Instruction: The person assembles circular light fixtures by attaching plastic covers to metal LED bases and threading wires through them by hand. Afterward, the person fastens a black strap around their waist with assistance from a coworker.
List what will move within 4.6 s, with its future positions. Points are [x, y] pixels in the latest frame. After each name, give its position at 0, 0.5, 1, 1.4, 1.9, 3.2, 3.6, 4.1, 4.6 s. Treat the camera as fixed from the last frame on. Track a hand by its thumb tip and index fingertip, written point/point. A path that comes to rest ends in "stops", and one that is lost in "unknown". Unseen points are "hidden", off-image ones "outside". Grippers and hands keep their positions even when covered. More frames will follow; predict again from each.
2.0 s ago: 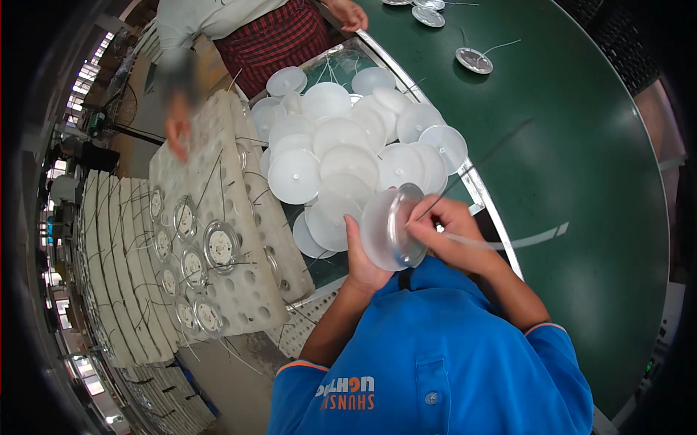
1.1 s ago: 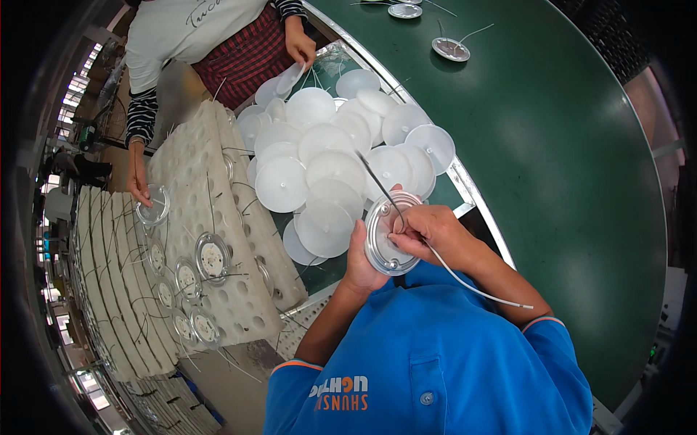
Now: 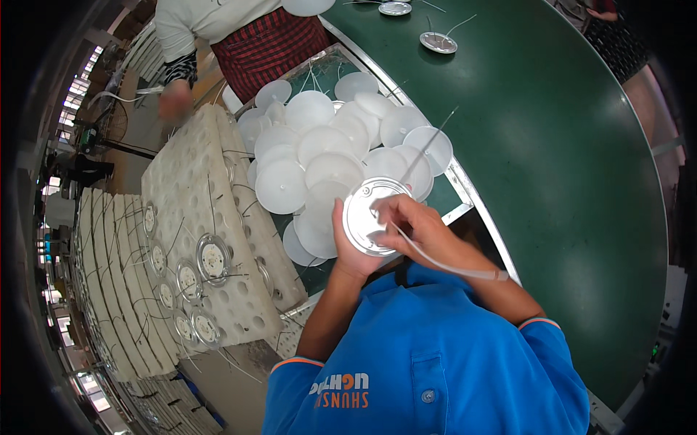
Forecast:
round metal LED light fixture with plastic cover and wires: [377, 216] [403, 204] [391, 200] [401, 198] [398, 202] [399, 189] [391, 179] [366, 178] [389, 187]
left hand: [334, 197]/[386, 179] [367, 206]/[383, 188] [357, 181]/[384, 173] [373, 187]/[381, 178] [373, 200]/[372, 180] [388, 185]/[388, 172] [381, 183]/[386, 169] [367, 157]/[376, 153] [386, 187]/[384, 174]
right hand: [383, 242]/[381, 215] [408, 178]/[407, 173] [416, 184]/[414, 175] [410, 171]/[406, 169] [411, 166]/[409, 168] [419, 164]/[421, 162] [421, 152]/[421, 150] [414, 168]/[411, 153] [424, 165]/[422, 160]

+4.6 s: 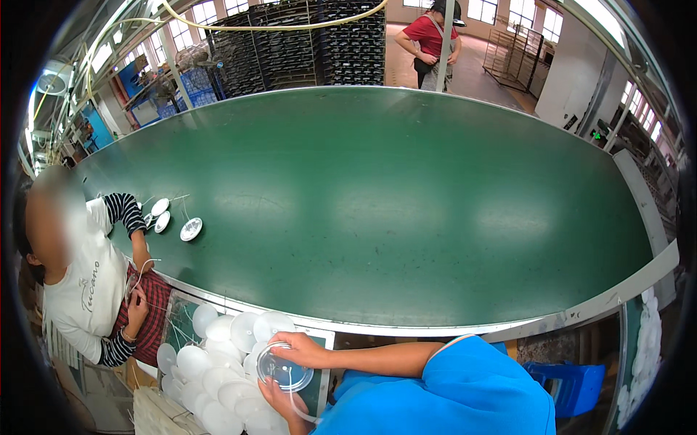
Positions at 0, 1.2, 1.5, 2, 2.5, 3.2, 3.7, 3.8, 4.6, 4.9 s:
round metal LED light fixture with plastic cover and wires: [284, 365] [316, 361] [314, 358] [303, 343] [337, 223] [291, 279] stops
left hand: [270, 380]/[265, 370] [291, 371]/[291, 362] [284, 367]/[281, 362] [267, 353]/[272, 349] outside outside outside outside outside outside
right hand: [273, 350]/[271, 346] [298, 347]/[298, 348] [289, 345]/[291, 344] [301, 328]/[293, 325] [352, 211]/[350, 210] [345, 423]/[343, 427] [378, 414]/[368, 415] [374, 422]/[366, 421] [419, 385]/[402, 383] [407, 398]/[401, 391]

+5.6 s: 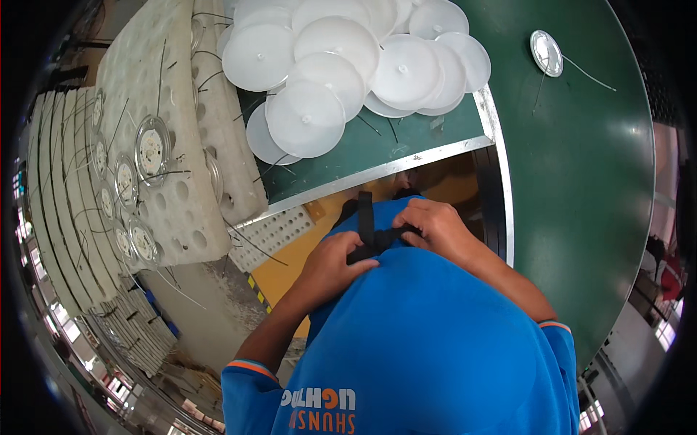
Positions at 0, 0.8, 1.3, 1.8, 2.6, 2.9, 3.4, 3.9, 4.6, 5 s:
left hand: [372, 261]/[358, 247] [371, 244]/[363, 238] [355, 238]/[359, 238] [297, 249]/[309, 257] [297, 257]/[310, 263] [308, 239]/[319, 244] [320, 232]/[332, 242] [329, 219]/[342, 228] [338, 197]/[355, 202] [347, 198]/[360, 204]
right hand: [407, 239]/[404, 227] [394, 249]/[386, 233] [392, 262]/[373, 247] [475, 270]/[462, 259] [470, 287]/[468, 278] [476, 279]/[474, 270] [479, 274]/[475, 264] [466, 253]/[460, 239] [452, 263]/[438, 253] [517, 223]/[512, 216]

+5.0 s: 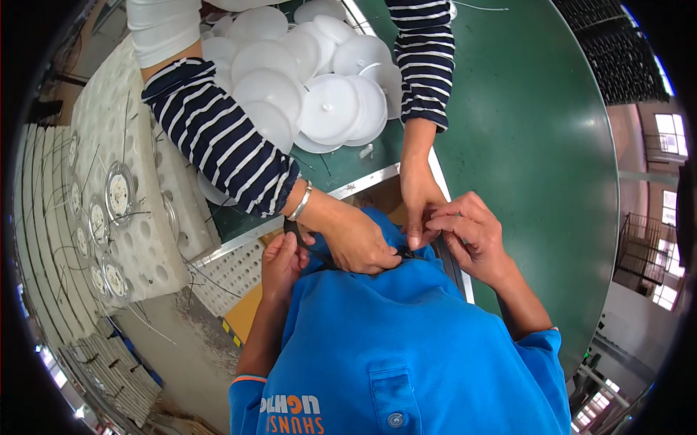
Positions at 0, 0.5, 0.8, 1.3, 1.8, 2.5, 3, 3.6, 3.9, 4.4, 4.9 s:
left hand: [287, 232]/[300, 237] [291, 236]/[304, 243] [289, 236]/[302, 246] [293, 238]/[305, 250] [290, 236]/[301, 246] [295, 225]/[298, 232] [336, 273]/[321, 254] [323, 273]/[319, 256] [342, 259]/[329, 253] [342, 256]/[329, 248] [338, 262]/[324, 256]
right hand: [447, 231]/[437, 225] [446, 247]/[436, 242] [448, 251]/[438, 247] [439, 270]/[431, 266] [435, 270]/[427, 264] [327, 253]/[332, 232] [317, 212]/[298, 201] [309, 209]/[313, 199] [319, 207]/[313, 194] [328, 200]/[323, 193] [320, 205]/[321, 200]

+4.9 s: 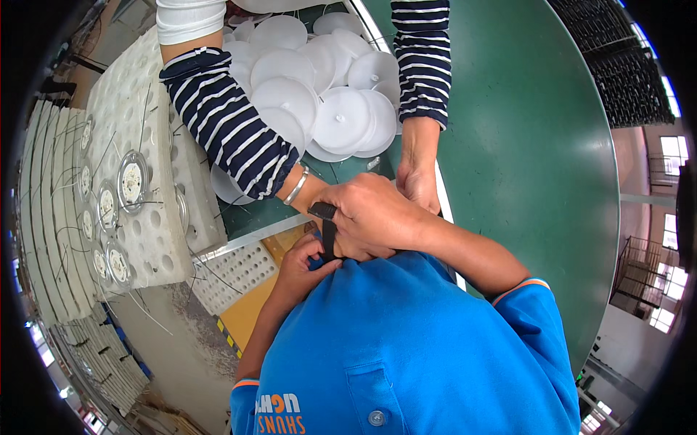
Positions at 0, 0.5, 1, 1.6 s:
left hand: [340, 266]/[328, 259] [331, 272]/[325, 262] [325, 267]/[322, 254] [358, 249]/[348, 238]
right hand: [330, 209]/[330, 205] [342, 227]/[330, 214] [418, 268]/[422, 263] [411, 265]/[414, 253]

